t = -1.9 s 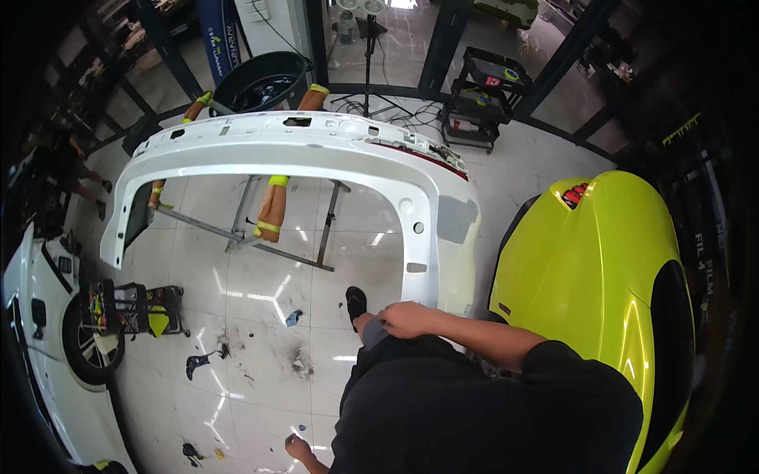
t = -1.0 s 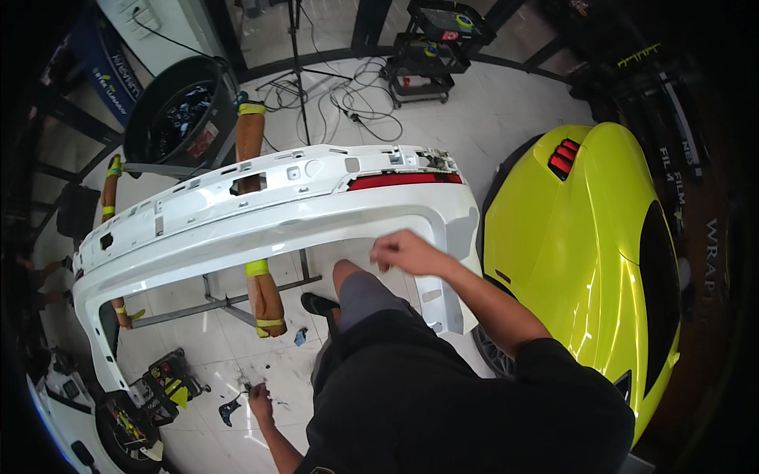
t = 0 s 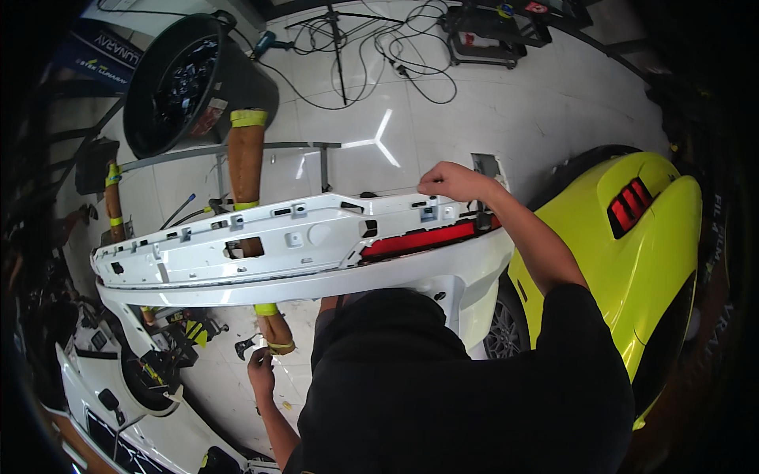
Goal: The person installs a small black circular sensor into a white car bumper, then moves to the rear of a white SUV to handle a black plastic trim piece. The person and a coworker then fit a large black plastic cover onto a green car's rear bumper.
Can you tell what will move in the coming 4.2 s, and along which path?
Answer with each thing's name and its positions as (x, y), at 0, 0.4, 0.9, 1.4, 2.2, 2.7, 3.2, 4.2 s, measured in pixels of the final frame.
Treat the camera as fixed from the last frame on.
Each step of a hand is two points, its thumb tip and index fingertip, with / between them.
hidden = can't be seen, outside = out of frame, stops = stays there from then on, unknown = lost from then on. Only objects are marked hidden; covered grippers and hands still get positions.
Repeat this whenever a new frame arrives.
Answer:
left hand: (267, 352)/(268, 350) (270, 346)/(271, 346) (300, 374)/(301, 373) (324, 373)/(326, 371) (338, 405)/(340, 401) (302, 395)/(307, 393) (222, 400)/(225, 397) (166, 379)/(168, 378)
right hand: (418, 192)/(421, 194) (364, 176)/(365, 177) (307, 198)/(327, 196) (243, 204)/(248, 187) (247, 266)/(236, 243) (172, 297)/(166, 284) (119, 342)/(113, 341) (149, 372)/(148, 371)

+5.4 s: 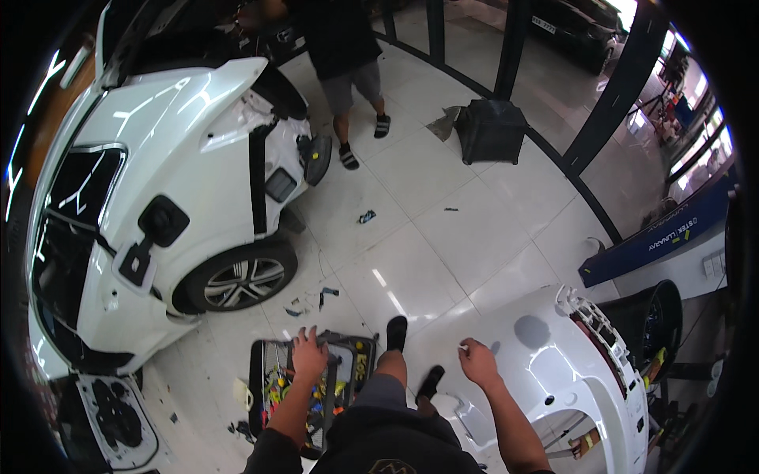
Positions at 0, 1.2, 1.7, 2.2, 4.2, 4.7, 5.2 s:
left hand: (323, 343)/(313, 335) (215, 62)/(217, 59) (206, 65)/(202, 64) (210, 78)/(196, 80) (219, 66)/(210, 71) (213, 71)/(207, 77) (256, 77)/(243, 74)
right hand: (462, 351)/(464, 345) (473, 216)/(473, 220) (414, 132)/(413, 134) (291, 103)/(288, 104) (229, 98)/(231, 102) (248, 120)/(246, 125) (370, 107)/(371, 113)

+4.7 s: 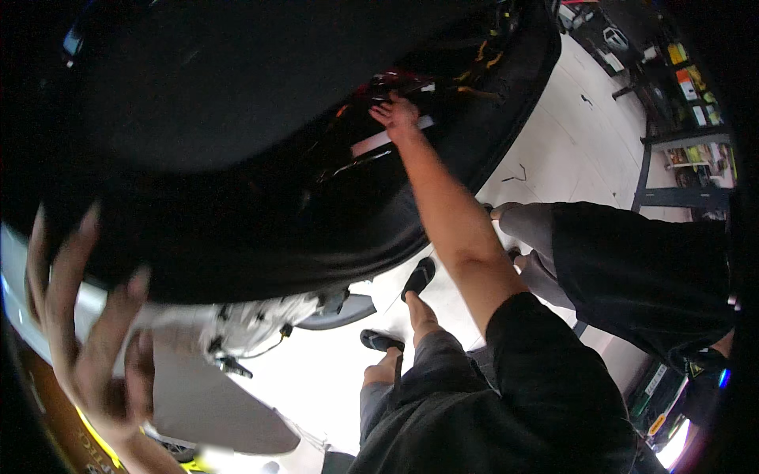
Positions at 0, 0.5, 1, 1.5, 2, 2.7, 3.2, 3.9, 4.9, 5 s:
small blue-black disc: hidden hidden hidden hidden hidden (182, 444) (163, 446) (173, 468) outside outside
left hand: (130, 330)/(125, 272) (226, 441)/(201, 439) (307, 451)/(306, 446) (261, 436)/(264, 432) (258, 432)/(261, 429) (182, 448)/(185, 445) (166, 449)/(171, 448) (176, 471)/(177, 469) outside outside
right hand: (394, 97)/(389, 94) (486, 294)/(482, 290) (376, 345)/(381, 345) (225, 351)/(227, 346) (212, 328)/(211, 324) (184, 442)/(179, 443) (158, 445)/(160, 444) (174, 470)/(170, 467) outside outside

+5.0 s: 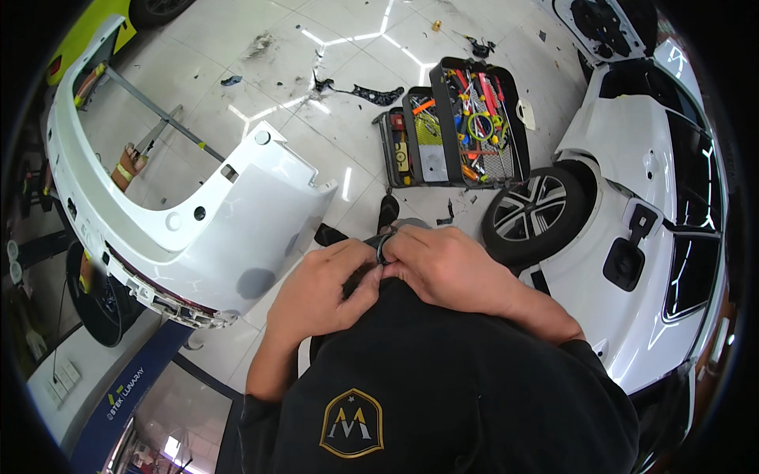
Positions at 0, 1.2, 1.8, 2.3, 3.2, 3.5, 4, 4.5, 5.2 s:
small blue-black disc: (382, 250) (493, 202) (530, 176) (517, 126) (532, 104) (523, 113) (527, 66) (507, 13) (519, 13)
left hand: (375, 275)/(369, 267) (488, 212)/(487, 206) (524, 182)/(525, 177) (511, 125)/(508, 122) (523, 98)/(520, 94) (521, 110)/(516, 105) (527, 63)/(516, 63) (500, 8)/(500, 7) (515, 3)/(512, 2)
right hand: (391, 273)/(398, 257) (502, 216)/(508, 204) (533, 191)/(539, 182) (518, 137)/(525, 134) (530, 109)/(536, 114) (521, 122)/(529, 122) (524, 66)/(528, 72) (505, 12)/(512, 18) (512, 9)/(519, 15)

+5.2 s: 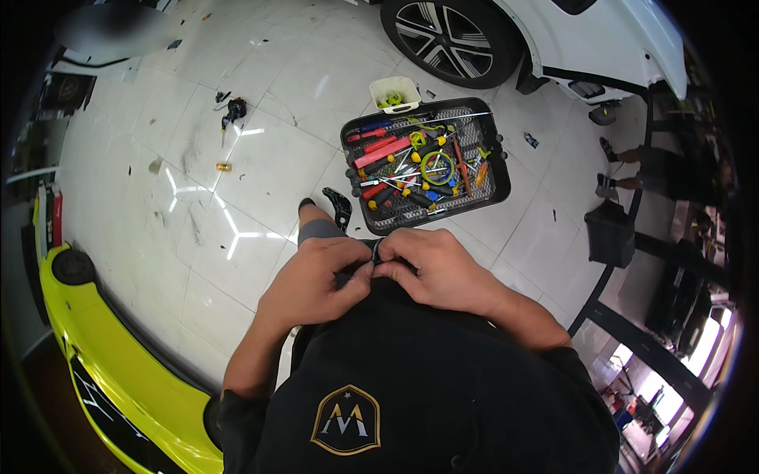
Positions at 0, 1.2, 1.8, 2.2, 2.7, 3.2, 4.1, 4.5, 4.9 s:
small blue-black disc: (376, 252) (258, 193) (296, 186) (296, 183) (301, 183) (302, 181) (305, 193) (308, 207) (340, 224)
left hand: (365, 271)/(360, 270) (239, 204)/(244, 199) (270, 198)/(276, 190) (270, 198)/(275, 188) (279, 195)/(282, 191) (275, 186)/(284, 188) (286, 202)/(293, 191) (288, 218)/(292, 208) (310, 232)/(323, 223)
right hand: (381, 271)/(388, 258) (247, 216)/(259, 202) (287, 211)/(298, 200) (285, 212)/(298, 201) (305, 218)/(297, 196) (292, 202)/(304, 194) (301, 221)/(301, 205) (299, 231)/(306, 220) (330, 247)/(345, 241)

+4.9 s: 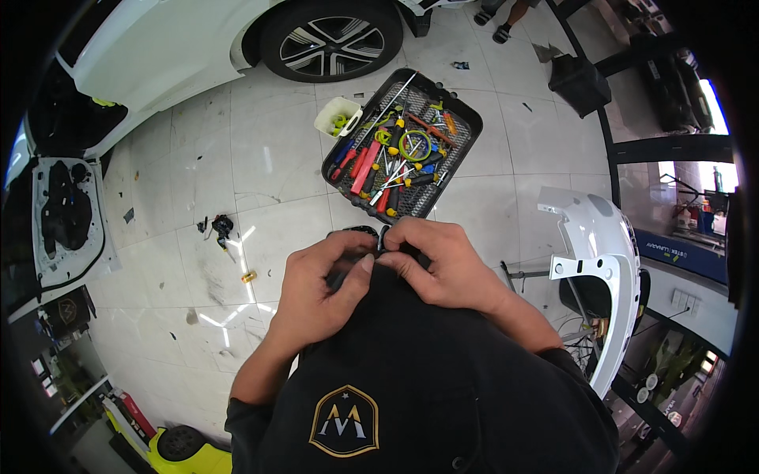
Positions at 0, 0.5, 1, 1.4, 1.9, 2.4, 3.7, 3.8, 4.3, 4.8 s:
small blue-black disc: (382, 238) (414, 237) (362, 199) (311, 169) (281, 161) (278, 162) (269, 158) (268, 159) (263, 168) (269, 155)
left hand: (365, 261)/(368, 248) (401, 253)/(400, 241) (346, 211)/(348, 204) (292, 182)/(299, 178) (264, 173)/(265, 169) (259, 174)/(263, 167) (250, 162)/(258, 154) (248, 165)/(257, 158) (259, 166)/(265, 162) (264, 154)/(268, 157)
right hand: (388, 260)/(395, 248) (419, 259)/(427, 247) (367, 221)/(376, 217) (310, 191)/(321, 190) (278, 179)/(287, 179) (273, 181)/(283, 182) (261, 183)/(273, 185) (260, 182)/(273, 185) (260, 182)/(274, 185) (261, 170)/(275, 174)

